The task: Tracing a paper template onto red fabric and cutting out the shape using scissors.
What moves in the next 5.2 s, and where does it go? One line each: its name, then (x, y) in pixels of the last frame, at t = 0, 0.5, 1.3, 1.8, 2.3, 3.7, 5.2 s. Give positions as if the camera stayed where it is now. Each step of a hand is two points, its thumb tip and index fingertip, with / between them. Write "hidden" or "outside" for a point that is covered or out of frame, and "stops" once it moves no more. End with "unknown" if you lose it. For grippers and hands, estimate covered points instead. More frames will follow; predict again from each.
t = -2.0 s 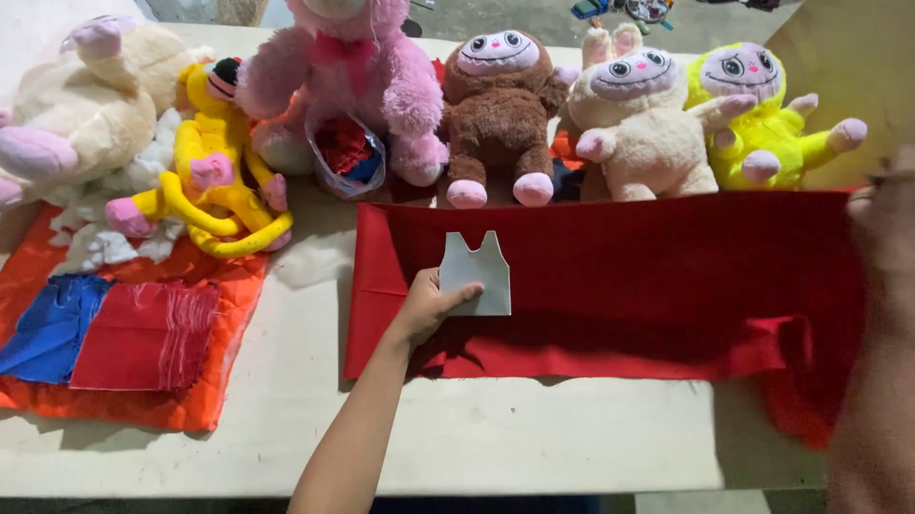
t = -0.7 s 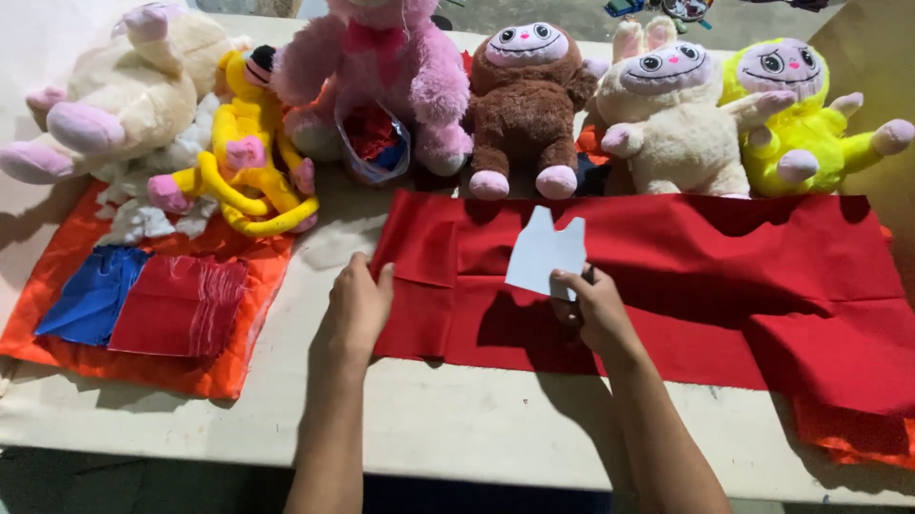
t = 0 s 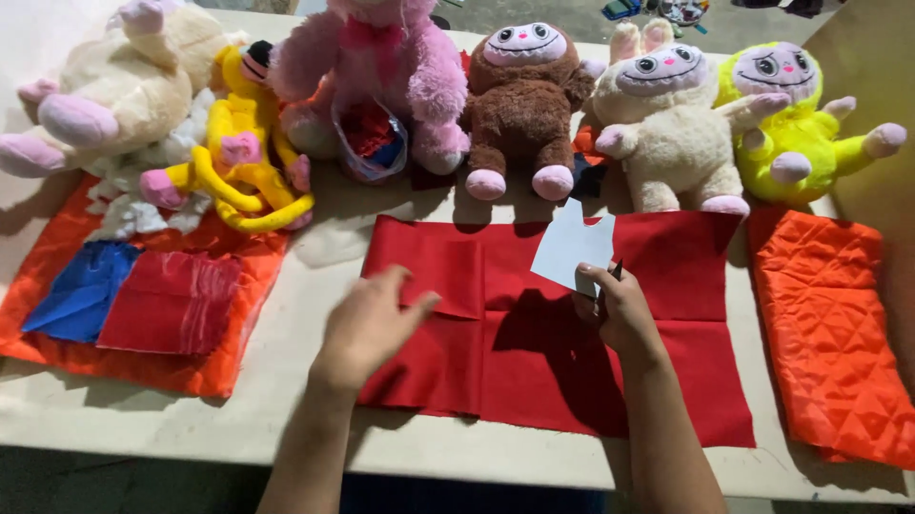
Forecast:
red fabric sheet: (550, 326) (524, 318) (511, 308) (511, 309) (505, 305) (435, 335) (434, 328)
white paper vest template: (575, 248) (578, 248) (622, 238) (576, 263) (580, 263) (520, 282) (528, 333)
red and green thread snips: (609, 286) (612, 287) (643, 293) (623, 275) hidden (565, 269) (583, 278)
left hand: (428, 297)/(408, 282) (349, 281)/(333, 277) (491, 317)/(487, 267) (495, 297)/(493, 266) (518, 284)/(497, 237) (517, 335)/(505, 283) (507, 308)/(492, 264)
right hand: (579, 265)/(584, 271) (581, 265)/(587, 272) (623, 251)/(632, 262) (581, 276)/(604, 291) (644, 261)/(657, 289) (561, 273)/(564, 253) (569, 269)/(575, 247)

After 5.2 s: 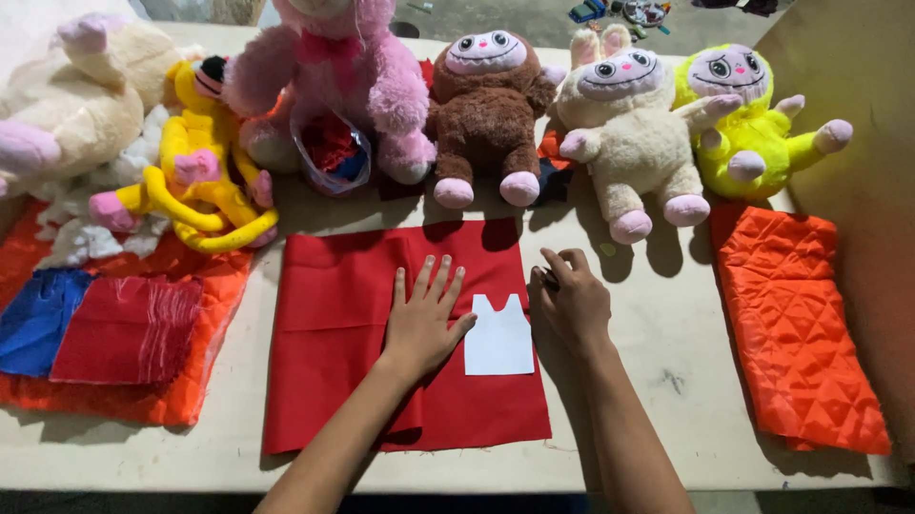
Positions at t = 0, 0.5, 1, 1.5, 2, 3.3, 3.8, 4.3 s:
white paper vest template: (499, 338) (507, 329) (494, 278) (498, 260) stops
red and green thread snips: (550, 281) (557, 270) (553, 267) (542, 237) (548, 225) (541, 254) stops
small yellow tailor's chalk: (608, 248) (608, 248) (608, 248) (608, 248) (608, 248) hidden (598, 249) (589, 245)
left hand: (477, 315)/(461, 272) (507, 326)/(507, 287) (506, 289)/(505, 258) (507, 270)/(507, 247) (513, 281)/(509, 250) stops
right hand: (537, 273)/(542, 250) (543, 266)/(549, 251) (539, 268)/(545, 261) (531, 243)/(545, 251) (536, 241)/(554, 224) (594, 254)/(608, 250) (584, 249)/(595, 248) (578, 244)/(585, 245)

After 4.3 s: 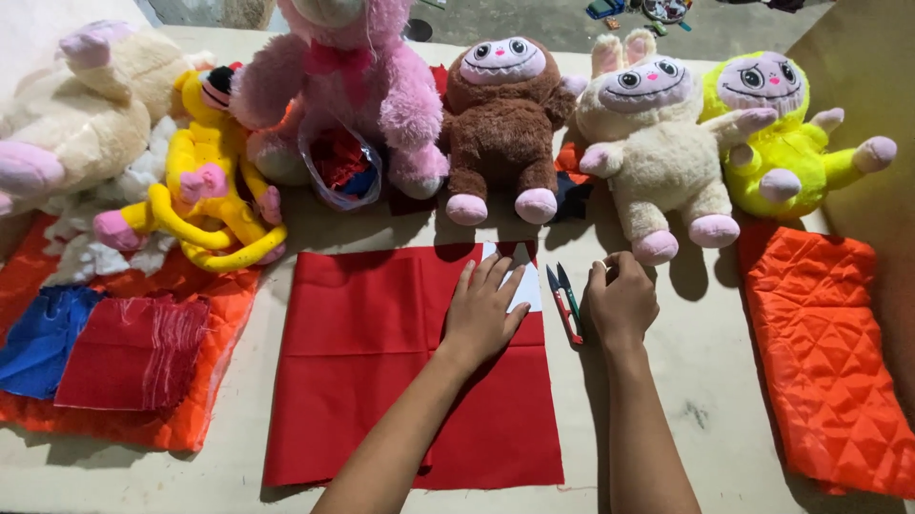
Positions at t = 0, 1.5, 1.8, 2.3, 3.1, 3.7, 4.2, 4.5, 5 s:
small yellow tailor's chalk: (609, 268) hidden hidden (558, 258) (565, 256) (564, 256) (554, 254) (542, 261) (544, 264)
right hand: (598, 266)/(605, 267) (595, 262)/(598, 261) (593, 263)/(597, 262) (563, 261)/(563, 257) (571, 259)/(571, 255) (569, 259)/(570, 255) (559, 259)/(560, 249) (547, 265)/(548, 256) (544, 268)/(550, 269)

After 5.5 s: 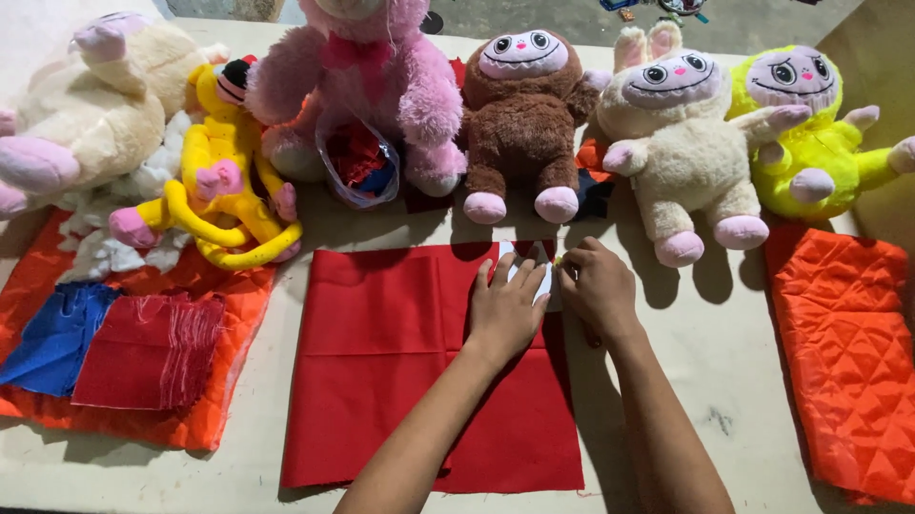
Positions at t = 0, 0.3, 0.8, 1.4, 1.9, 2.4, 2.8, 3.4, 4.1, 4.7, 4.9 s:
small yellow tailor's chalk: (558, 261) (554, 253) (554, 236) (579, 252) (576, 254) (574, 254) (575, 254) (575, 256) (573, 256) (580, 254) (553, 250)
right hand: (559, 268)/(561, 271) (553, 257)/(555, 264) (559, 244)/(560, 244) (584, 253)/(580, 253) (580, 255)/(579, 255) (578, 256)/(578, 256) (578, 256)/(578, 256) (577, 258)/(577, 256) (576, 258)/(576, 256) (581, 254)/(586, 263) (554, 248)/(557, 243)

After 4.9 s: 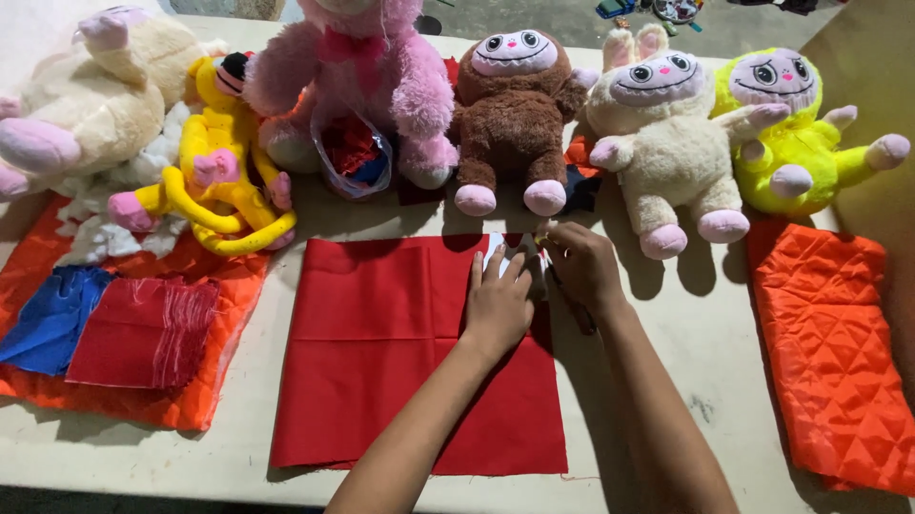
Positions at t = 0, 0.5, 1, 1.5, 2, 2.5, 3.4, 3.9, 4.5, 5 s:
small yellow tailor's chalk: (540, 240) hidden hidden hidden hidden hidden hidden (504, 226) (574, 282) hidden
left hand: (527, 298)/(529, 275) (514, 308)/(520, 267) (517, 308)/(520, 264) (516, 303)/(521, 263) (513, 298)/(516, 264) (527, 298)/(519, 265) (517, 304)/(507, 265) (519, 304)/(512, 272) (536, 286)/(537, 259) (534, 268)/(526, 272)
right hand: (541, 238)/(544, 234) (537, 222)/(522, 227) (528, 233)/(522, 239) (533, 237)/(519, 245) (524, 243)/(513, 240) (516, 238)/(514, 239) (512, 236)/(513, 236) (510, 226)/(508, 220) (586, 282)/(579, 275) (561, 299)/(548, 290)

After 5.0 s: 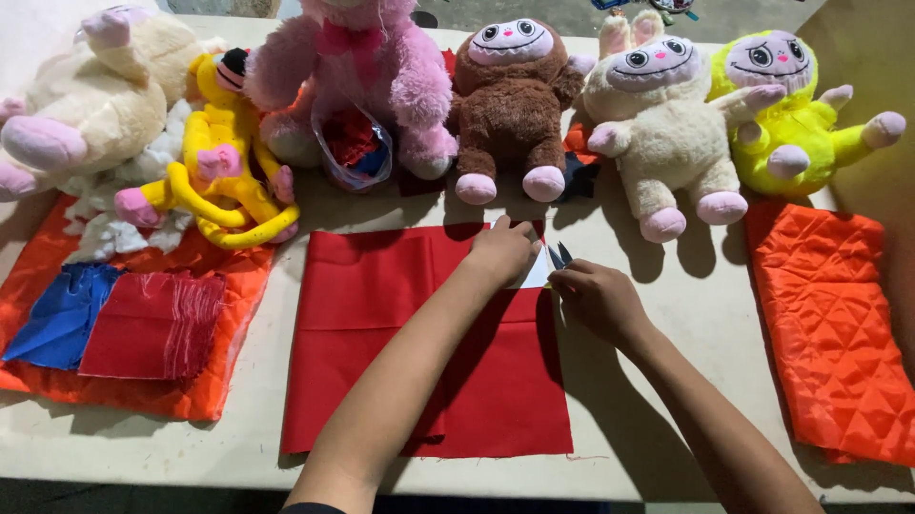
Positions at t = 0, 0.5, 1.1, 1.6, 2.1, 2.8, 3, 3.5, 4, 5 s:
small yellow tailor's chalk: hidden hidden hidden hidden (633, 240) (630, 244) (628, 244) (625, 245) (596, 235) hidden
left hand: (534, 255)/(527, 260) (522, 257)/(523, 257) (502, 263)/(531, 259) (499, 269)/(521, 271) (512, 266)/(530, 257) (518, 267)/(528, 255) (519, 266)/(529, 255) (519, 266)/(531, 254) (524, 280)/(529, 257) (537, 301)/(522, 284)
right hand: (562, 285)/(549, 276) (553, 285)/(546, 282) (508, 284)/(506, 287) (490, 287)/(495, 296) (642, 243)/(644, 238) (638, 246)/(642, 239) (635, 246)/(639, 239) (633, 248)/(637, 241) (594, 234)/(591, 225) (480, 281)/(477, 286)

